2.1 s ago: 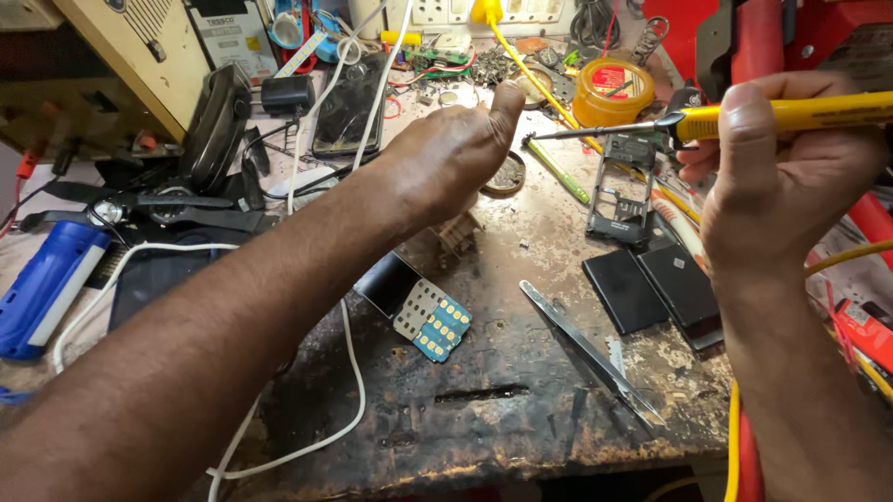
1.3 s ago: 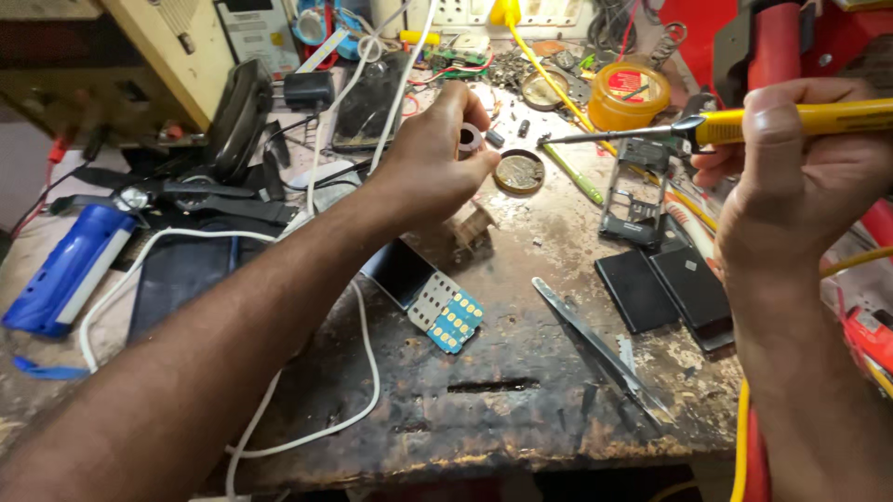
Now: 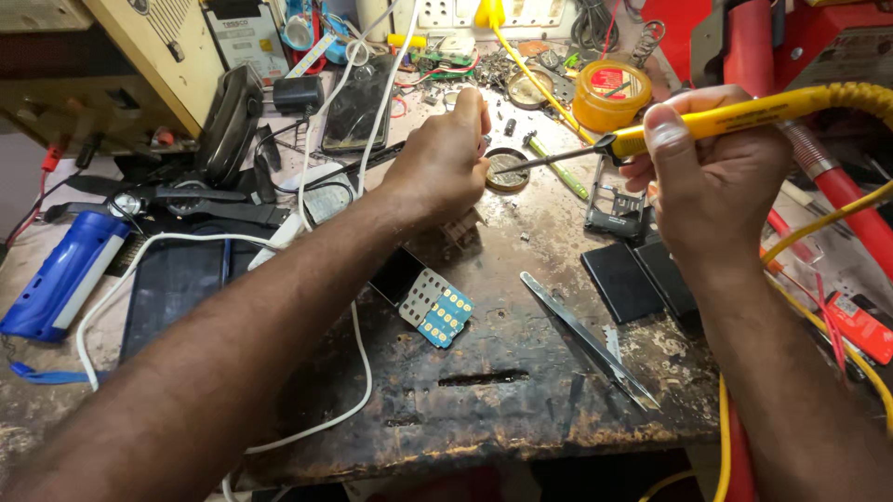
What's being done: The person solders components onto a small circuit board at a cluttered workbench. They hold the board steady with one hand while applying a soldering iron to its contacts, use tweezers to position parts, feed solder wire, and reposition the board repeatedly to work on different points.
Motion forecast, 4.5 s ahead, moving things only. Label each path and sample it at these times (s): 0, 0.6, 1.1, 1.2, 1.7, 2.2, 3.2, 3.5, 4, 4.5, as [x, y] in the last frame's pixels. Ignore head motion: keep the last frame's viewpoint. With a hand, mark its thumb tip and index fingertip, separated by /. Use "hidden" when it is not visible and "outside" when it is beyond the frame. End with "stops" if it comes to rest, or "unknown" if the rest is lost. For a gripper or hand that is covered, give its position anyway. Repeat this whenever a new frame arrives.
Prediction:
yellow soldering iron: [698, 124] [701, 125] [692, 125] [690, 127] [688, 128] [687, 127] [684, 124] [691, 126] [711, 154] [683, 230]
small maroon solder wire spool: [483, 144] [474, 145] [469, 146] [469, 144] [457, 127] [461, 141] [463, 145] [452, 144] hidden hidden
left hand: [488, 163]/[479, 131] [481, 164]/[472, 131] [476, 161]/[466, 129] [476, 160]/[465, 128] [471, 141]/[453, 109] [475, 154]/[460, 121] [472, 158]/[460, 128] [476, 158]/[460, 127] [430, 357]/[413, 344] [422, 355]/[405, 339]
right hand: [658, 111]/[662, 128] [663, 111]/[664, 127] [652, 115]/[656, 127] [651, 115]/[655, 128] [648, 117]/[653, 129] [651, 114]/[653, 125] [648, 114]/[651, 123] [657, 111]/[660, 127] [714, 157]/[703, 161] [698, 203]/[683, 215]

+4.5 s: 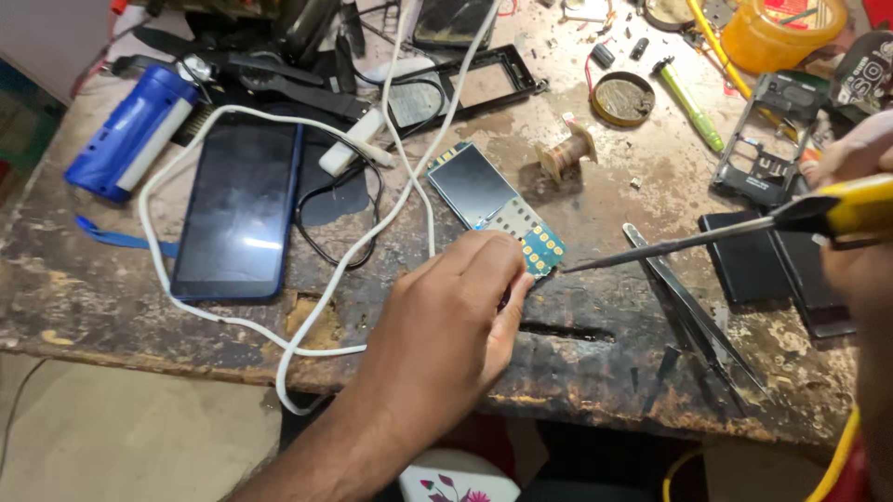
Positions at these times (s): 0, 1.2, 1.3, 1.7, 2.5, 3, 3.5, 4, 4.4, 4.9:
yellow soldering iron: [857, 206] [824, 220] [827, 221] [851, 203] [871, 205] [868, 217] [844, 225] [835, 227] [826, 244] [820, 261]
left hand: [526, 291]/[513, 269] [509, 291]/[503, 269] [508, 291]/[503, 268] [484, 300]/[489, 273] [479, 300]/[480, 275] [480, 297]/[480, 277] [476, 302]/[472, 281] stops
right hand: outside/[860, 188] [847, 188]/[814, 208] [851, 183]/[819, 201] [861, 206]/[841, 204] outside/[865, 210] outside/[873, 216] outside/[866, 228] [892, 194]/[861, 220] [873, 207]/[840, 235] [881, 223]/[842, 248]

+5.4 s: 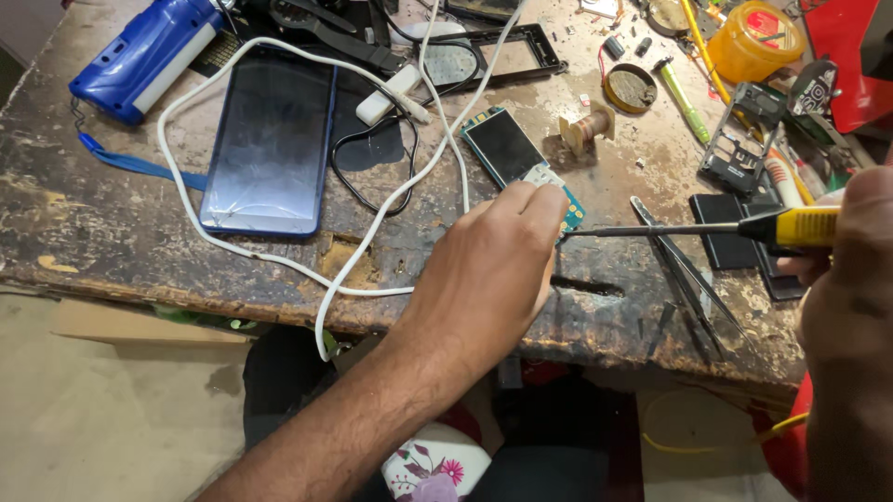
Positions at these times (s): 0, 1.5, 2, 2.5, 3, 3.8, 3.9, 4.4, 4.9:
yellow soldering iron: [805, 227] [811, 240] [807, 239] [837, 240] outside outside outside [808, 303] [789, 294]
blue phone circuit board with screen: [522, 169] [522, 169] [522, 169] [522, 169] [522, 169] [522, 169] [542, 193] [532, 197] [530, 199]
small maroon solder wire spool: hidden hidden hidden hidden [534, 218] [631, 155] stops
left hand: [537, 244]/[543, 220] [539, 242]/[547, 225] [540, 240]/[546, 221] [542, 240]/[547, 222] [608, 206]/[589, 190] [598, 185]/[605, 153] [585, 220]/[590, 185] [558, 220]/[575, 191] [554, 222]/[572, 196]
right hand: [869, 184]/[817, 214] outside/[812, 244] outside/[813, 243] outside/[843, 248] outside outside outside [855, 306]/[835, 315] [826, 304]/[812, 304]

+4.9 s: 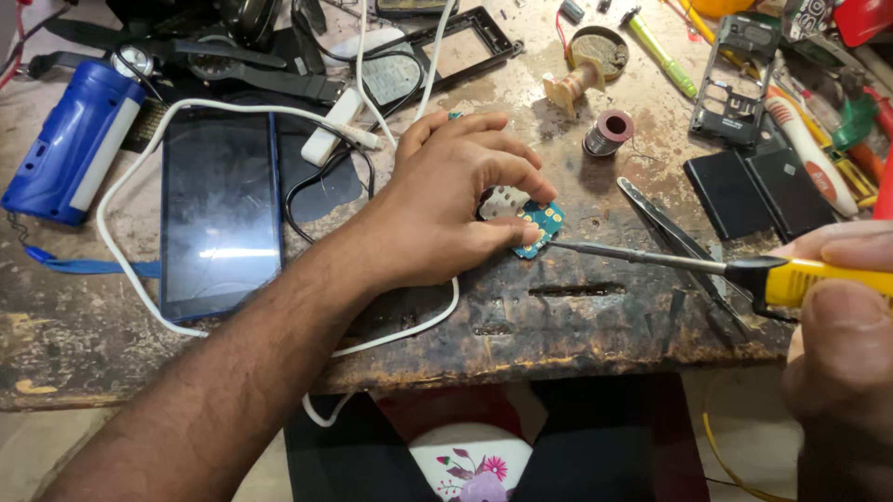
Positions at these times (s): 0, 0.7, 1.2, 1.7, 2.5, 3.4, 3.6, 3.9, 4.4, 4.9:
yellow soldering iron: [805, 284] [799, 259] [807, 251] [806, 217] [807, 241] [803, 235] [809, 234] [812, 240] stops
right hand: [849, 300]/[835, 289] [853, 267]/[823, 267] [862, 243]/[820, 256] [858, 208]/[811, 236] [860, 244]/[814, 259] [853, 232]/[813, 243] [858, 236]/[814, 255] [858, 239]/[819, 258] [861, 247]/[816, 264] [854, 249]/[811, 258]

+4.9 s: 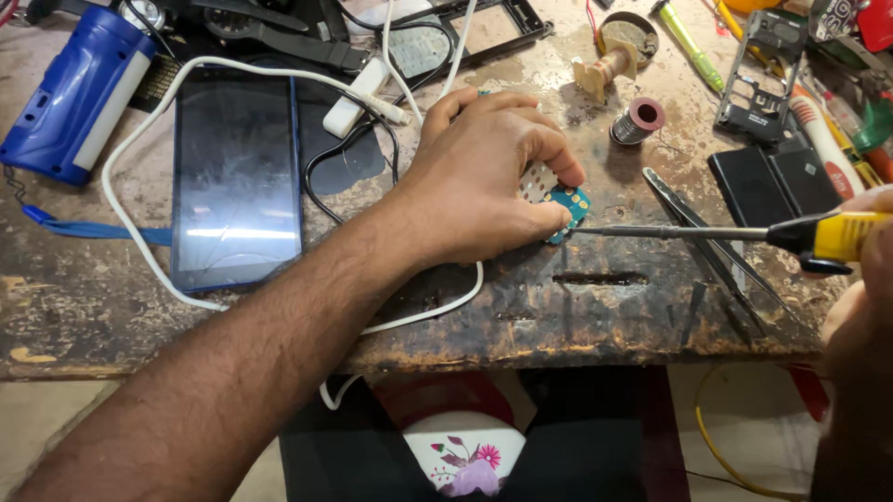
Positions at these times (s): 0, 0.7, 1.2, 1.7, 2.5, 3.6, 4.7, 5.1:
yellow soldering iron: [843, 237] [839, 238] outside outside outside outside stops
blue phone circuit board with screen: [539, 184] [539, 183] [539, 184] [567, 199] [650, 99] [626, 141] [637, 189] [639, 196]
left hand: [561, 220]/[566, 190] [560, 220]/[565, 190] [557, 219]/[571, 185] [550, 242]/[605, 166] [659, 144]/[703, 55] [690, 44]/[715, 78] [699, 103]/[733, 102] [702, 123]/[727, 115]
right hand: [883, 247]/[837, 256] [865, 241]/[834, 243] outside/[879, 265] unknown

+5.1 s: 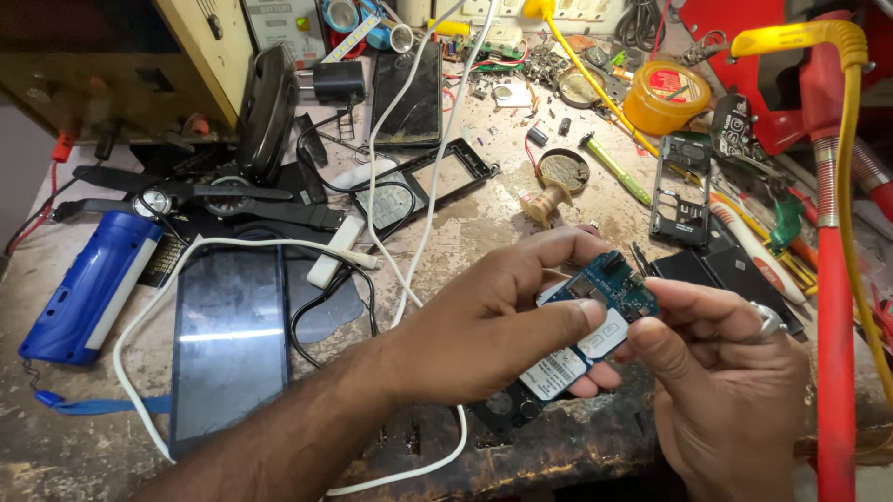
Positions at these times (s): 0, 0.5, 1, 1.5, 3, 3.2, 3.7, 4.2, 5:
blue phone circuit board with screen: [572, 346] [587, 309] [550, 313] [547, 343] [586, 341] [587, 343] [585, 343] [583, 342] [593, 341]
metal tweezers: [640, 259] [640, 259] [640, 259] [807, 299] [715, 342] [721, 342] [717, 344] [717, 345] [720, 357]
left hand: [598, 308]/[621, 289] [597, 326]/[606, 306] [550, 321]/[556, 289] [558, 408]/[560, 308] [573, 385]/[606, 291] [573, 386]/[607, 292] [579, 394]/[608, 291] [579, 393]/[607, 284] [573, 380]/[602, 298]
right hand: [644, 331]/[656, 294] [641, 335]/[668, 293] [692, 342]/[710, 312] [796, 332]/[800, 296] [703, 350]/[758, 325] [701, 351]/[759, 318] [713, 353]/[764, 325] [708, 348]/[757, 334] [714, 363]/[772, 341]

